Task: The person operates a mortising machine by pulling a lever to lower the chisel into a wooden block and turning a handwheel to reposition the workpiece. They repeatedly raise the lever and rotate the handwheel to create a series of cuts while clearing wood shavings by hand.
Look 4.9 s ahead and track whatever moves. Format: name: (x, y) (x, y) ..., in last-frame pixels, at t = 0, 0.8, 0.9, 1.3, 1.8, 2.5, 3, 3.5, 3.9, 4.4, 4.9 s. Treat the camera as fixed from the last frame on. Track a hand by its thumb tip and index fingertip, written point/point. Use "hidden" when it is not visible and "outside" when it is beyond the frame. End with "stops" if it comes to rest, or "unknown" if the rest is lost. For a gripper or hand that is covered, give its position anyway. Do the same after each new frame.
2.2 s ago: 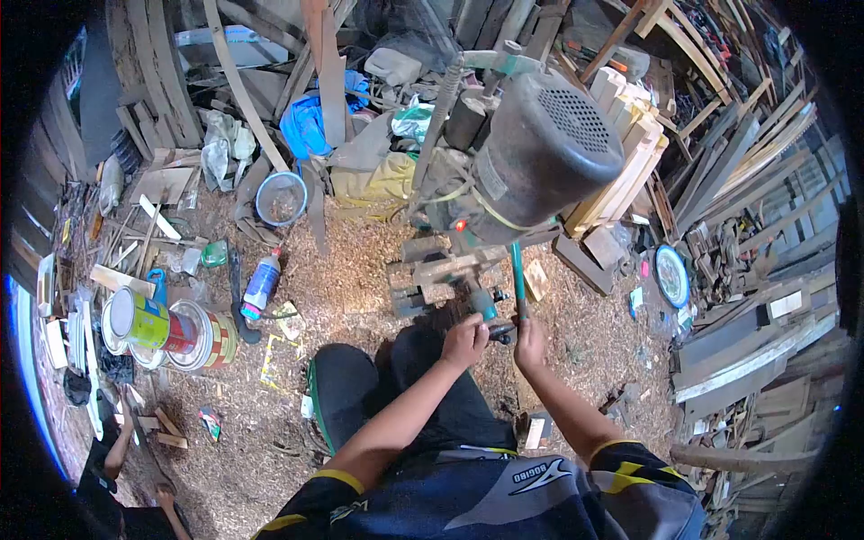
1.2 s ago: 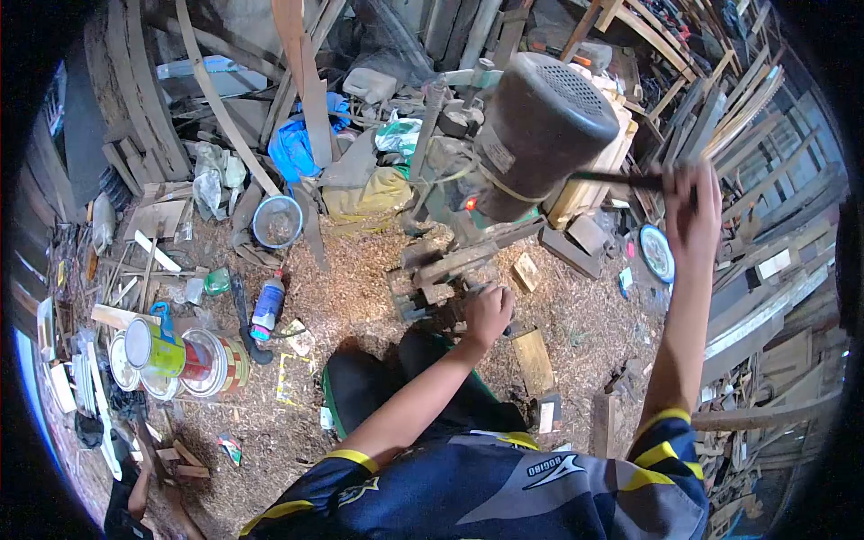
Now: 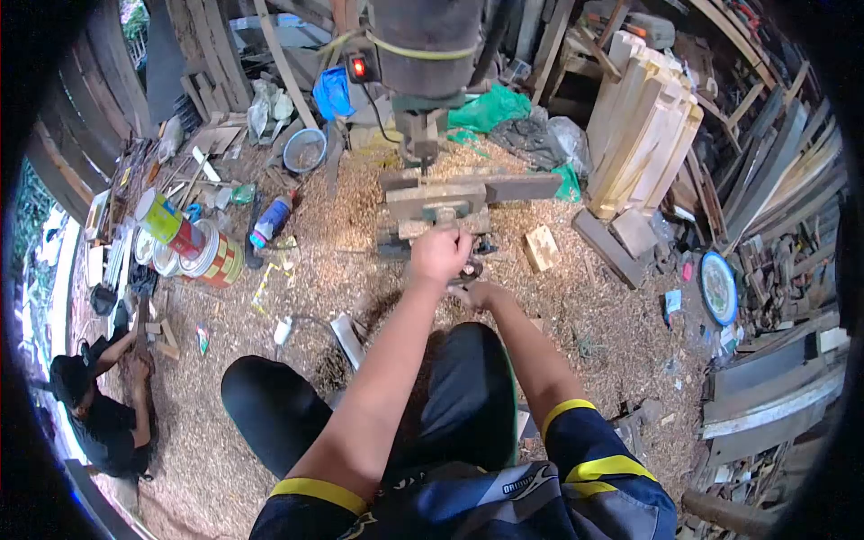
long green lever with black grip: (497, 30) (497, 30) (497, 30) (497, 30) (497, 30) (497, 30) outside (509, 65) (529, 153) (504, 195) (518, 112)
metal lever with black ball knob: (454, 282) (450, 286) (448, 287) (449, 288) (449, 287) (467, 293) stops
left hand: (465, 232)/(461, 241) (466, 234)/(455, 241) (467, 235)/(456, 241) (465, 233)/(455, 240) (465, 237)/(456, 242) (464, 236)/(451, 243) (464, 238)/(455, 245) (462, 239)/(456, 245) (463, 239)/(454, 247) (465, 239)/(454, 246) (472, 250)/(459, 254)
right hand: (450, 288)/(464, 294) (457, 290)/(474, 294) (456, 291)/(473, 293) (456, 292)/(472, 292) (455, 290)/(471, 288) (519, 210)/(516, 208) outside outside (604, 196)/(569, 190) (533, 302)/(512, 283) (522, 78)/(513, 116)

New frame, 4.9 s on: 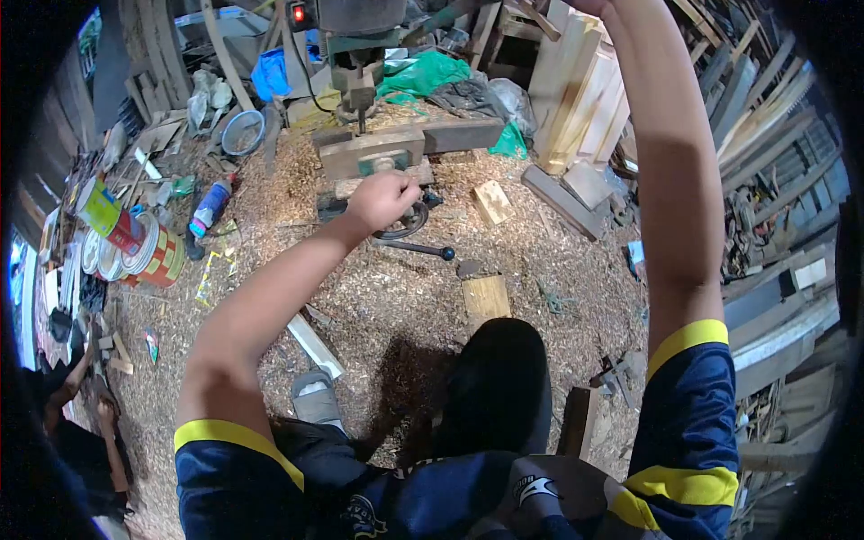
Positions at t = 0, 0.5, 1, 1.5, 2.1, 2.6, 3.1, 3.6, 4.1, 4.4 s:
long green lever with black grip: (452, 13) (423, 108) (458, 75) (430, 126) (432, 137) (435, 145) (433, 150) (431, 152) (427, 142) (432, 137)
dark metal handwheel: (404, 217) (400, 215) (395, 209) (397, 205) (397, 204) (395, 203) stops
left hand: (416, 187)/(404, 196) (405, 174)/(401, 186) (402, 191)/(398, 192) (399, 191)/(397, 191) (392, 192)/(391, 194) (393, 195)/(390, 195) (391, 206)/(387, 198) stops
right hand: outside (445, 180)/(431, 135) (452, 98)/(469, 121) (430, 162)/(444, 192) (441, 165)/(439, 192) (441, 175)/(433, 200) (435, 186)/(431, 205) (440, 193)/(429, 219) (435, 192)/(427, 218) (432, 197)/(427, 213)

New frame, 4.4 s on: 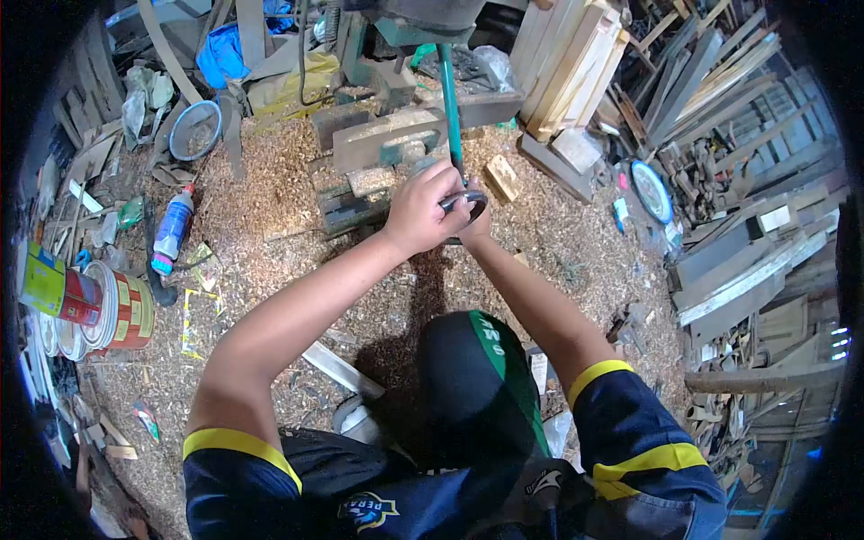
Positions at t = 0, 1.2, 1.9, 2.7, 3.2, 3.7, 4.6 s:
long green lever with black grip: (451, 113) outside hidden hidden hidden hidden hidden
left hand: (470, 201)/(452, 192) (452, 194)/(453, 191) (466, 195)/(453, 199) (461, 196)/(453, 196) stops

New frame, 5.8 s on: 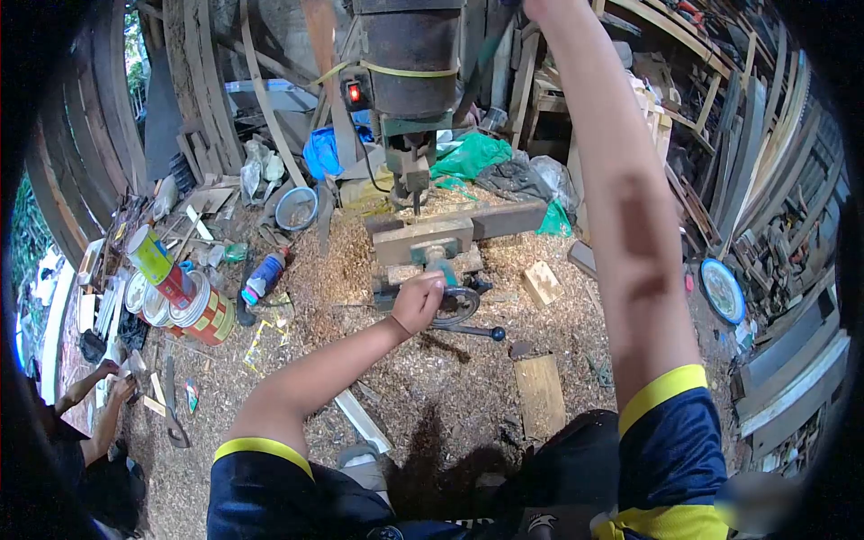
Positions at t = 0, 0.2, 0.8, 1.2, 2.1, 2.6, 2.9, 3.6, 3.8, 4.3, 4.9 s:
long green lever with black grip: hidden (492, 113) (453, 181) (439, 129) (476, 229) (478, 230) (480, 226) (405, 195) (465, 225) (440, 198) (421, 59)
dark metal handwheel: (453, 304) (453, 304) (449, 301) (446, 296) (440, 289) (442, 291) (446, 297) (447, 295) (447, 297) stops

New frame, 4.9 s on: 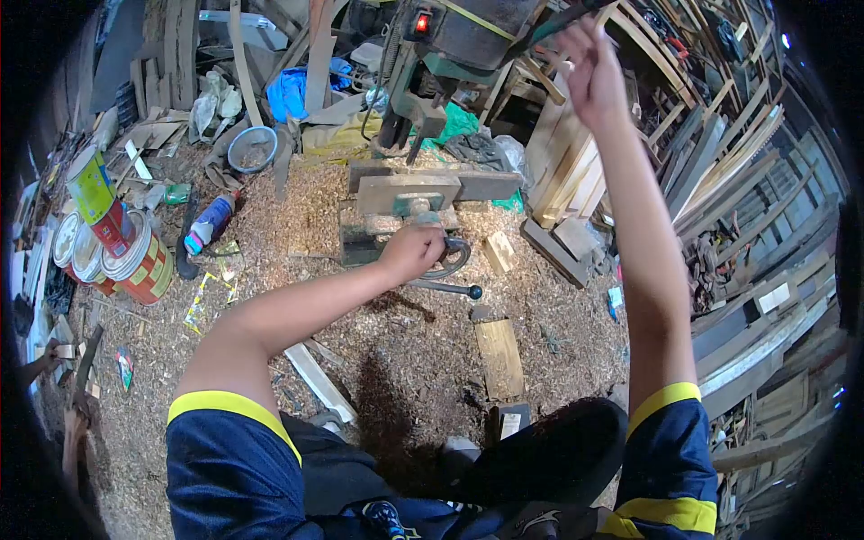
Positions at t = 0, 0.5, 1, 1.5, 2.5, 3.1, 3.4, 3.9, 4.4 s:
long green lever with black grip: (551, 27) (555, 29) (555, 29) (555, 29) hidden (542, 139) (542, 127) (469, 184) (470, 186)
dark metal handwheel: (447, 255) (448, 256) (445, 255) (445, 255) hidden (457, 252) (453, 247) (447, 227) (451, 236)
right hand: (596, 31)/(568, 34) (464, 291)/(470, 293) (460, 294)/(471, 288) (475, 266)/(471, 281) unknown

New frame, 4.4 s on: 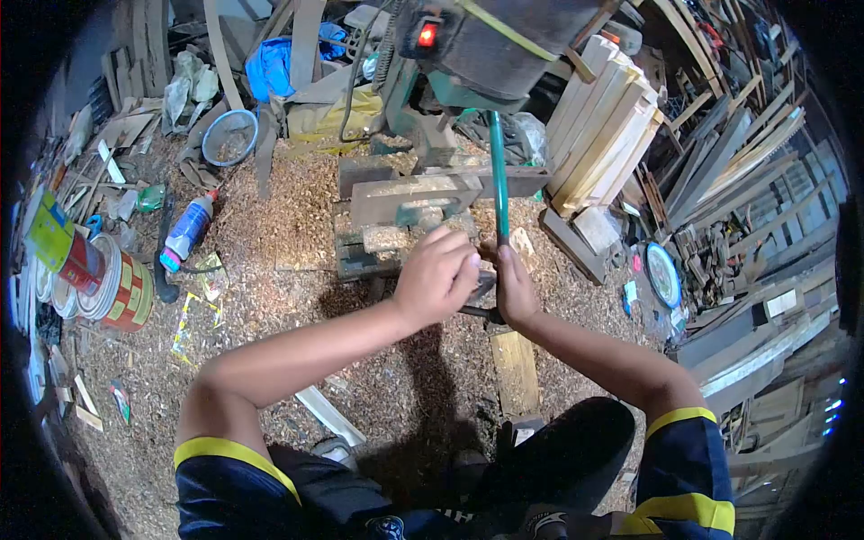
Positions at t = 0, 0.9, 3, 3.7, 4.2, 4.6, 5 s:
long green lever with black grip: (499, 196) (625, 2) outside (643, 182) (653, 110) (546, 199) (535, 194)
dark metal handwheel: (481, 279) (474, 297) (480, 296) (477, 296) (473, 291) (470, 289) (472, 275)
right hand: (503, 248)/(485, 245) (562, 201)/(538, 201) unknown

